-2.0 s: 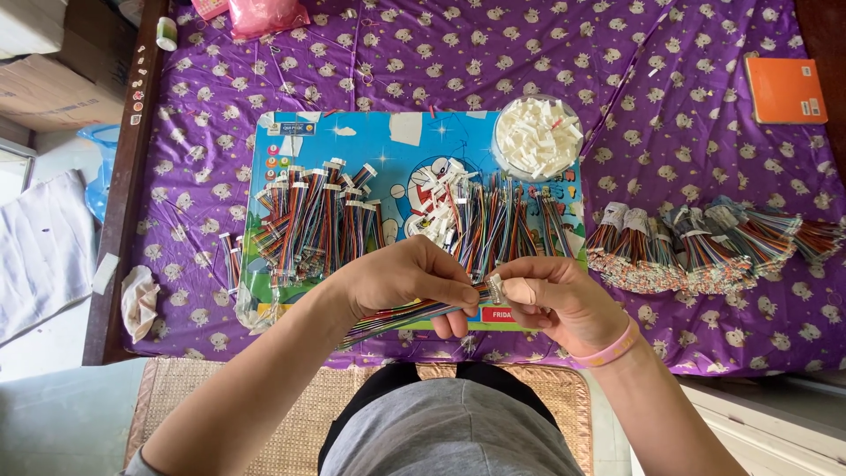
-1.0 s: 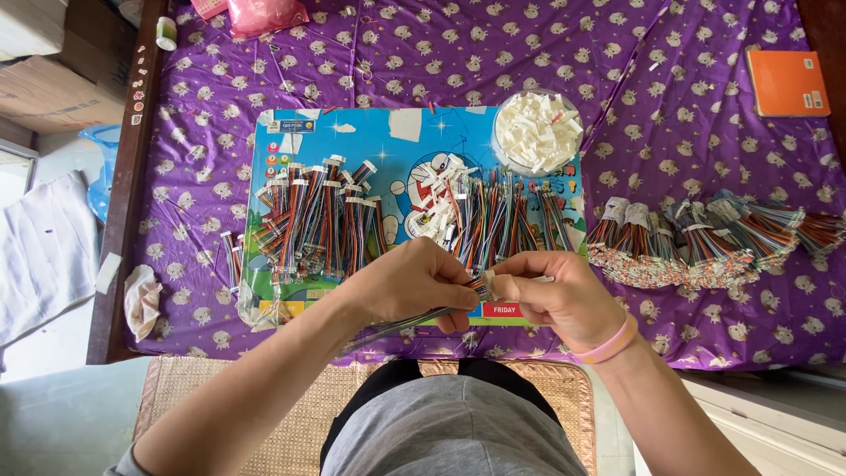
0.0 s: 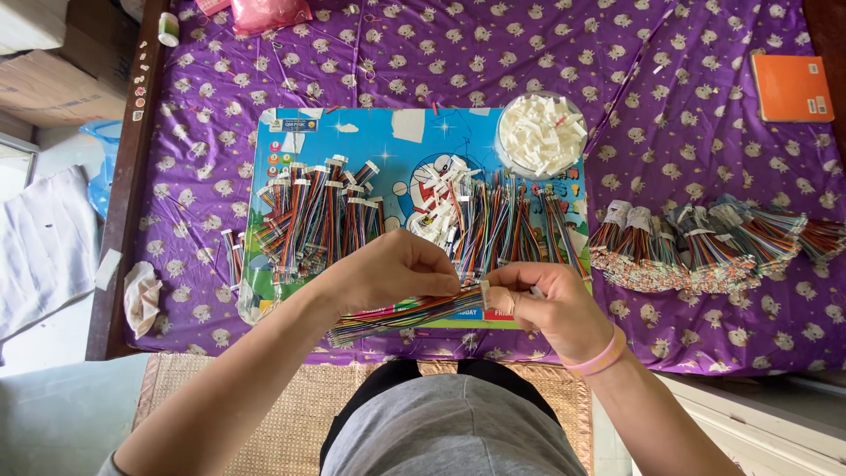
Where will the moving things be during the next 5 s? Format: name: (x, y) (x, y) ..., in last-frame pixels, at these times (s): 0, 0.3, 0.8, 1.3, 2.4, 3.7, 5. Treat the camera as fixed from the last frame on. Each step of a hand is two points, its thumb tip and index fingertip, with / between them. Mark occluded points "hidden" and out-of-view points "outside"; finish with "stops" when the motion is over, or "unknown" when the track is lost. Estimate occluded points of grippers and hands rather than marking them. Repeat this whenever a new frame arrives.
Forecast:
multicolored wire bundle: (407, 313) (413, 317) (468, 291) (474, 292) (460, 280) (381, 238) (381, 238)
multicolored wire bundle: (560, 229) (560, 229) (560, 229) (560, 229) (560, 229) (584, 235) (505, 193)
small white connector housing: (485, 294) (490, 287) (488, 287) (490, 288) (475, 281) (386, 198) (386, 198)
left hand: (457, 280)/(460, 290) (472, 295)/(469, 279) (461, 279)/(451, 292) (466, 279)/(464, 288) (466, 280)/(460, 303) (488, 277)/(495, 280) (514, 253)/(518, 281)
right hand: (487, 295)/(480, 293) (493, 287)/(487, 285) (491, 289)/(488, 285) (496, 289)/(488, 286) (474, 283)/(472, 279) (568, 270)/(582, 272) (502, 270)/(500, 287)

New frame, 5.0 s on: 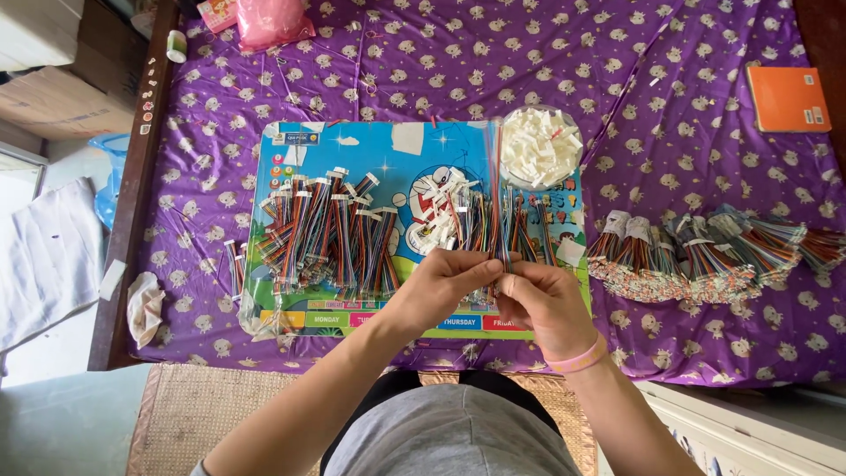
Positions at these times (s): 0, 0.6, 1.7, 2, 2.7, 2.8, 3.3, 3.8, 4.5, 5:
multicolored wire bundle: (498, 205) (464, 234) (449, 320) (450, 325) (447, 327) (443, 330) (431, 326) (418, 330) (400, 332) (400, 329)
small white connector housing: hidden hidden hidden hidden hidden hidden hidden (480, 278) (484, 305) (486, 306)
left hand: (508, 263)/(513, 291) (488, 249)/(493, 267) (502, 273)/(496, 292) (498, 274)/(498, 292) (496, 281)/(493, 298) (495, 282)/(492, 302) (480, 281)/(487, 292) (466, 297)/(471, 308) (464, 318)/(471, 320) (468, 322)/(470, 324)
right hand: (498, 280)/(497, 296) (489, 302)/(498, 324) (483, 242)/(481, 261) (492, 239)/(490, 272) (490, 240)/(487, 276) (486, 241)/(487, 279) (482, 250)/(477, 268) (492, 283)/(478, 263) (497, 305)/(481, 299) (498, 305)/(482, 297)

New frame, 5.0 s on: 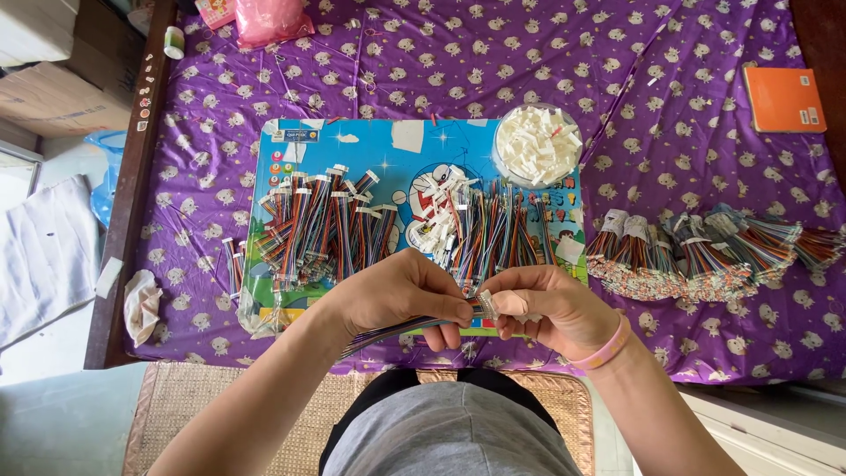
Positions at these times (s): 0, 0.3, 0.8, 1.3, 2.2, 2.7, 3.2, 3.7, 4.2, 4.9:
multicolored wire bundle: (403, 325) (400, 323) (399, 326) (398, 328) (388, 330) (464, 284) (378, 246) stops
multicolored wire bundle: hidden hidden hidden (546, 238) (546, 238) (546, 238) (546, 238) (539, 222) (492, 193) (451, 217)
small white connector housing: (488, 303) (485, 302) (483, 302) (480, 301) (475, 298) (483, 284) (393, 213) stops
left hand: (470, 318)/(472, 321) (469, 317)/(471, 321) (466, 316)/(469, 325) (465, 315)/(468, 324) (460, 307)/(463, 325) (466, 288)/(453, 310) (388, 239)/(392, 240) (474, 268)/(485, 270) (496, 242)/(502, 249) (481, 250)/(488, 265)
right hand: (499, 302)/(483, 294) (499, 304)/(482, 294) (494, 306)/(481, 294) (484, 304)/(477, 299) (470, 306)/(468, 305) (483, 288)/(478, 281) (524, 269)/(524, 272) (552, 253)/(549, 269) (492, 259)/(477, 264) (472, 295)/(480, 308)

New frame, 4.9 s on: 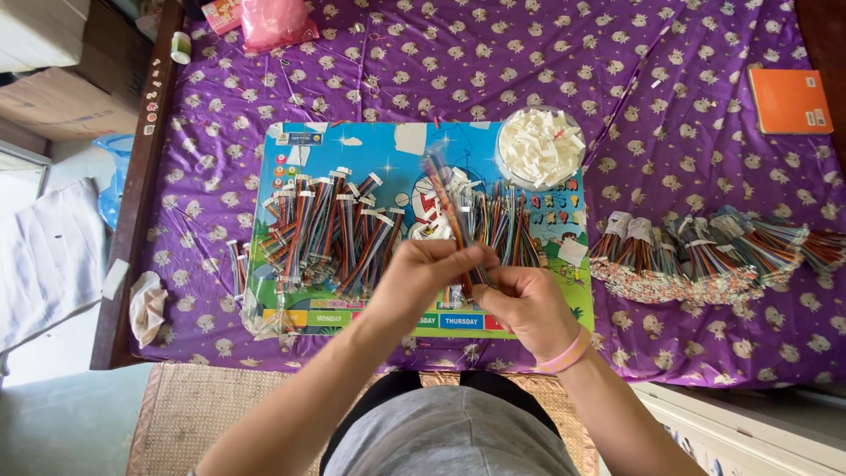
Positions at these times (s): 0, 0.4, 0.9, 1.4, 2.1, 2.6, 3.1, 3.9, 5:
multicolored wire bundle: (452, 218) (443, 289) (447, 324) (449, 330) (422, 315) (417, 330) (413, 333) (401, 323) (401, 337)
small white connector housing: hidden hidden hidden hidden hidden (479, 269) (484, 297) (484, 298) (474, 295)
left hand: (483, 252)/(490, 266) (455, 223)/(464, 238) (499, 272)/(490, 301) (499, 275)/(489, 304) (473, 259)/(478, 270) (469, 292)/(473, 300) (478, 313)/(483, 317) (471, 314)/(473, 319) (469, 310)/(468, 328)
right hand: (473, 296)/(482, 309) (480, 296)/(469, 306) (483, 239)/(474, 255) (488, 236)/(507, 290) (504, 237)/(469, 233) (492, 278)/(477, 258) (482, 291)/(465, 267) (498, 300)/(482, 289) (478, 302)/(476, 298)

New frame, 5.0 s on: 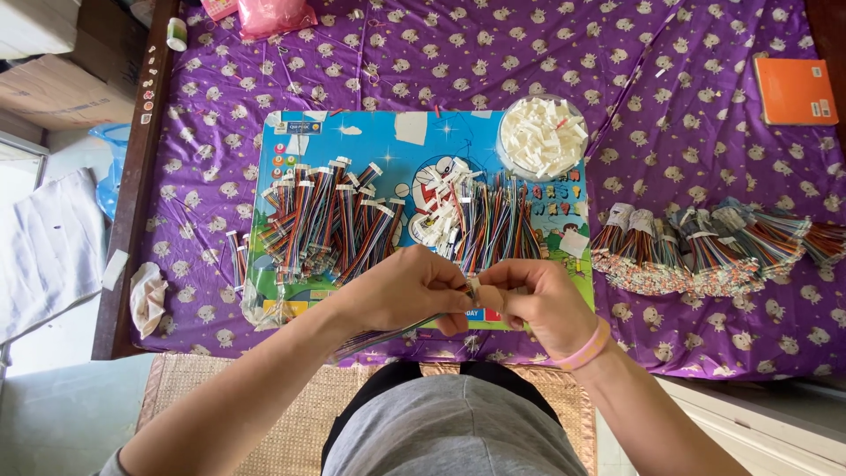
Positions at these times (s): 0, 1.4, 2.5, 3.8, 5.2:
multicolored wire bundle: (400, 329) (455, 277) (369, 231) stops
multicolored wire bundle: hidden hidden hidden (466, 215) (454, 297)
small white connector housing: (475, 287) (475, 281) (390, 209) stops
left hand: (469, 302)/(468, 320) (464, 286)/(459, 312) (443, 277)/(447, 284) (502, 274)/(504, 280) (498, 248)/(488, 273)
right hand: (478, 294)/(476, 290) (478, 288)/(477, 282) (488, 270)/(481, 266) (482, 284)/(475, 285) (484, 225)/(474, 234)

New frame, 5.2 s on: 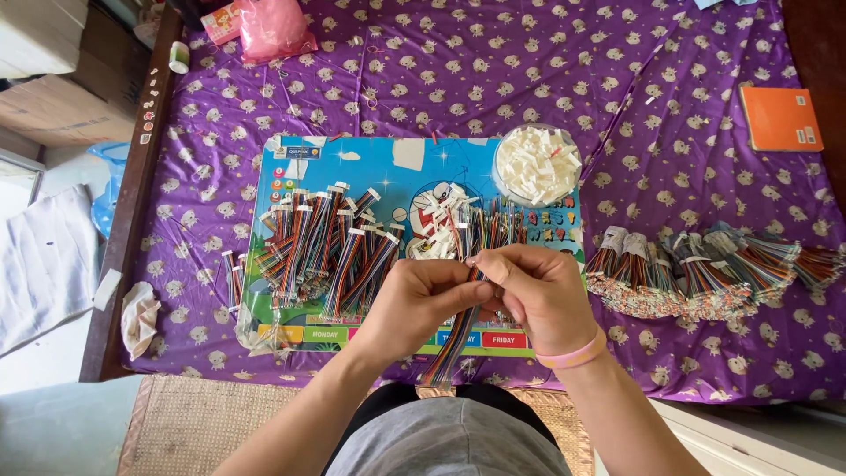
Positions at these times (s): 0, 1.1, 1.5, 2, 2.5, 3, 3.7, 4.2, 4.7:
multicolored wire bundle: (456, 331) (428, 350) (427, 352) (406, 348) (406, 343) (404, 341) (416, 338) (465, 317) (463, 319)
left hand: (500, 284)/(490, 308) (479, 330)/(482, 345) (474, 331)/(477, 346) (468, 339)/(471, 346) (473, 337)/(476, 342) (467, 336)/(468, 341) (467, 332)/(470, 339) (473, 329)/(473, 340) (463, 324)/(466, 345)
right hand: (487, 258)/(477, 266) (488, 308)/(479, 283) (478, 313)/(469, 294) (499, 315)/(483, 311) (502, 317)/(487, 307) (498, 315)/(483, 306) (487, 320)/(481, 311) stops

